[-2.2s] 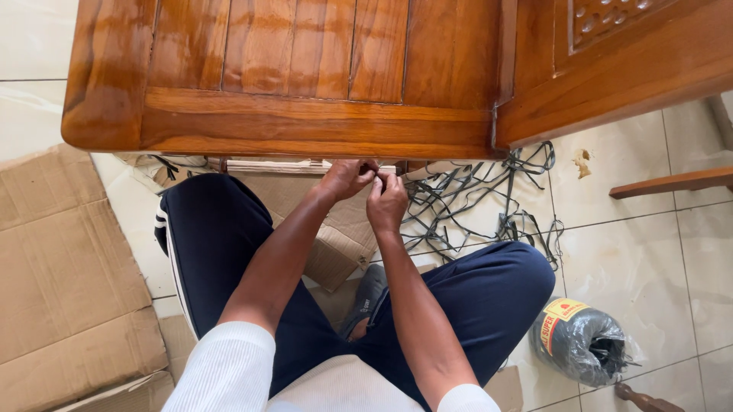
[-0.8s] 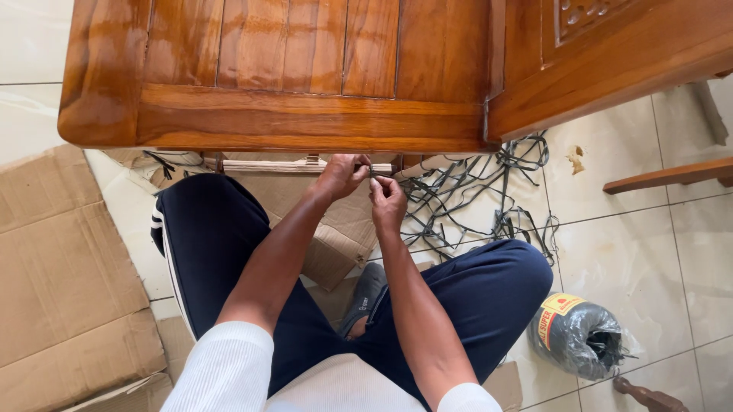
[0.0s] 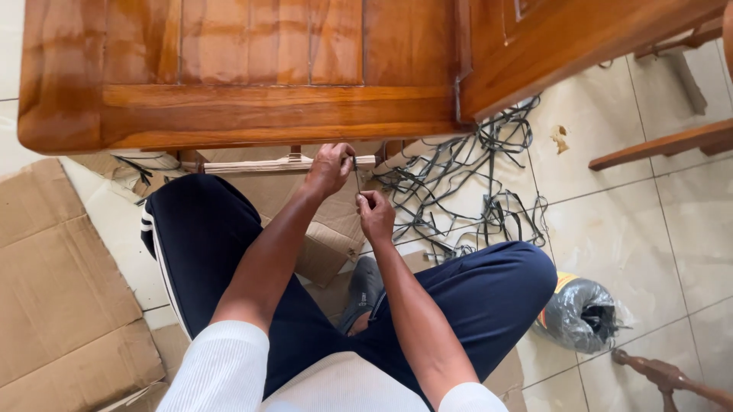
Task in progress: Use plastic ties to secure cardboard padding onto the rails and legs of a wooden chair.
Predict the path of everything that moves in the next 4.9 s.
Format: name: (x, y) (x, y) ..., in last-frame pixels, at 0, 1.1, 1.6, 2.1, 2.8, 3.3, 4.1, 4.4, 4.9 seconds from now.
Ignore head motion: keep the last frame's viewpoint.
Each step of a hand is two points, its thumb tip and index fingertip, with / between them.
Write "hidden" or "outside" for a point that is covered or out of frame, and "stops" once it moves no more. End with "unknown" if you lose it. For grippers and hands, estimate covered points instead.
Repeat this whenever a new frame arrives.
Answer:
dark plastic tie: hidden hidden (429, 176) (392, 204) (346, 231) (335, 208) (325, 185) (326, 189) (327, 156)
left hand: (351, 159)/(351, 154) (375, 225)/(372, 220) (380, 218)/(378, 213) (391, 199)/(391, 196) (306, 134)/(304, 134) (316, 158)/(314, 155) (322, 163)/(313, 153) (319, 153)/(311, 152) (320, 151)/(318, 149)
right hand: (360, 195)/(360, 196) (410, 218)/(419, 206) (446, 195)/(450, 190) (390, 208)/(387, 206) (335, 220)/(334, 218) (328, 185)/(326, 179) (326, 175)/(326, 174) (325, 183)/(323, 181) (333, 157)/(329, 165)

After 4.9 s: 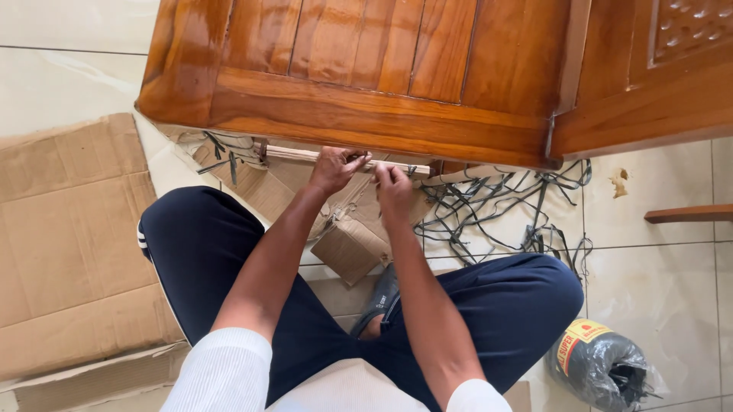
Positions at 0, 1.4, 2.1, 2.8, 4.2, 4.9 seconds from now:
dark plastic tie: (372, 164) (370, 180) (369, 182) (367, 179) (372, 175) (371, 174)
left hand: (367, 157)/(365, 155) (369, 166)/(362, 160) (363, 174)/(360, 166) (369, 165)/(362, 152) (370, 179)/(370, 175) (367, 173)/(370, 168)
right hand: (378, 166)/(373, 172) (370, 183)/(365, 175) (365, 184)/(362, 172) (366, 182)/(366, 180) (373, 179)/(376, 177) (375, 173)/(375, 175)

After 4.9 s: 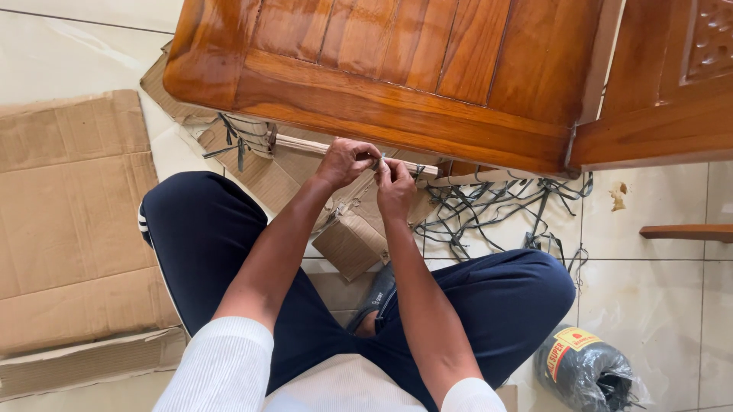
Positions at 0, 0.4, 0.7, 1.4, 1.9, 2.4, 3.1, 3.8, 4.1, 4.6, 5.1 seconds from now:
left hand: (375, 159)/(378, 155) (374, 159)/(378, 153) (374, 147)/(374, 145) (377, 156)/(379, 154) (373, 145)/(364, 150) (373, 148)/(366, 148) (376, 159)/(368, 158) stops

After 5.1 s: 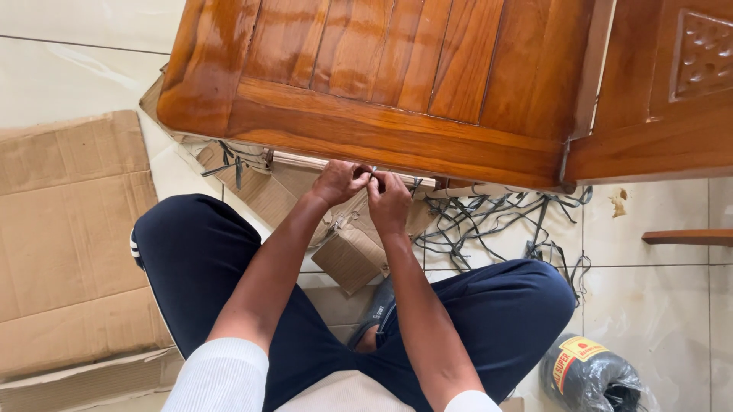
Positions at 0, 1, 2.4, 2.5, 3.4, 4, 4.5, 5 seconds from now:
dark plastic tie: (373, 173) (372, 171) (372, 177) (373, 177) (388, 170) stops
dark plastic tie: hidden hidden hidden hidden hidden hidden (480, 205) (403, 216)
left hand: (370, 175)/(369, 169) (368, 174)/(370, 169) (366, 171)/(365, 168) (368, 171)/(367, 168) (433, 225)/(433, 217) (426, 243)/(427, 239) (421, 231)/(423, 227) (411, 195)/(411, 199)
right hand: (372, 178)/(376, 173) (374, 175)/(372, 172) (372, 191)/(372, 190) (372, 193)/(373, 193) (424, 227)/(429, 225) (469, 216)/(485, 206) (479, 213)/(484, 204) (409, 226)/(408, 227)

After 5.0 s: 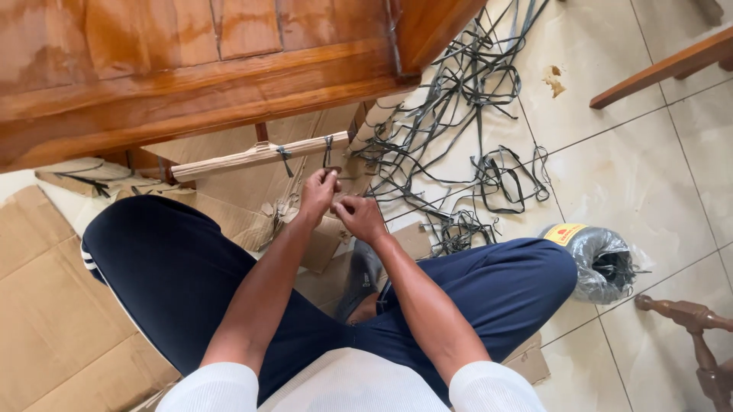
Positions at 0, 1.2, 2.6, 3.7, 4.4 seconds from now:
dark plastic tie: (333, 197) (310, 189) (279, 178) (269, 158) (265, 159)
left hand: (337, 174)/(341, 177) (307, 205)/(302, 196) (266, 146)/(247, 139) (257, 151)/(254, 146) (259, 151)/(255, 149)
right hand: (336, 204)/(338, 206) (314, 179)/(312, 185) (279, 179)/(279, 180) (277, 144)/(272, 137) (276, 127)/(272, 133)

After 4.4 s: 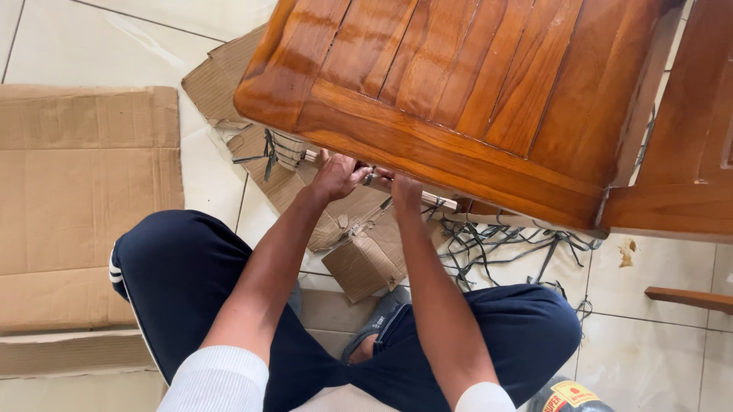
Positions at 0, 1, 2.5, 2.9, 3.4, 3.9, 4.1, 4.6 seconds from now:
right hand: (398, 158)/(387, 159) (361, 196)/(359, 189) (385, 156)/(389, 152) (391, 153)/(389, 153) (382, 188)/(373, 198) (367, 191)/(366, 182) (368, 190)/(370, 177) (362, 188)/(362, 176)

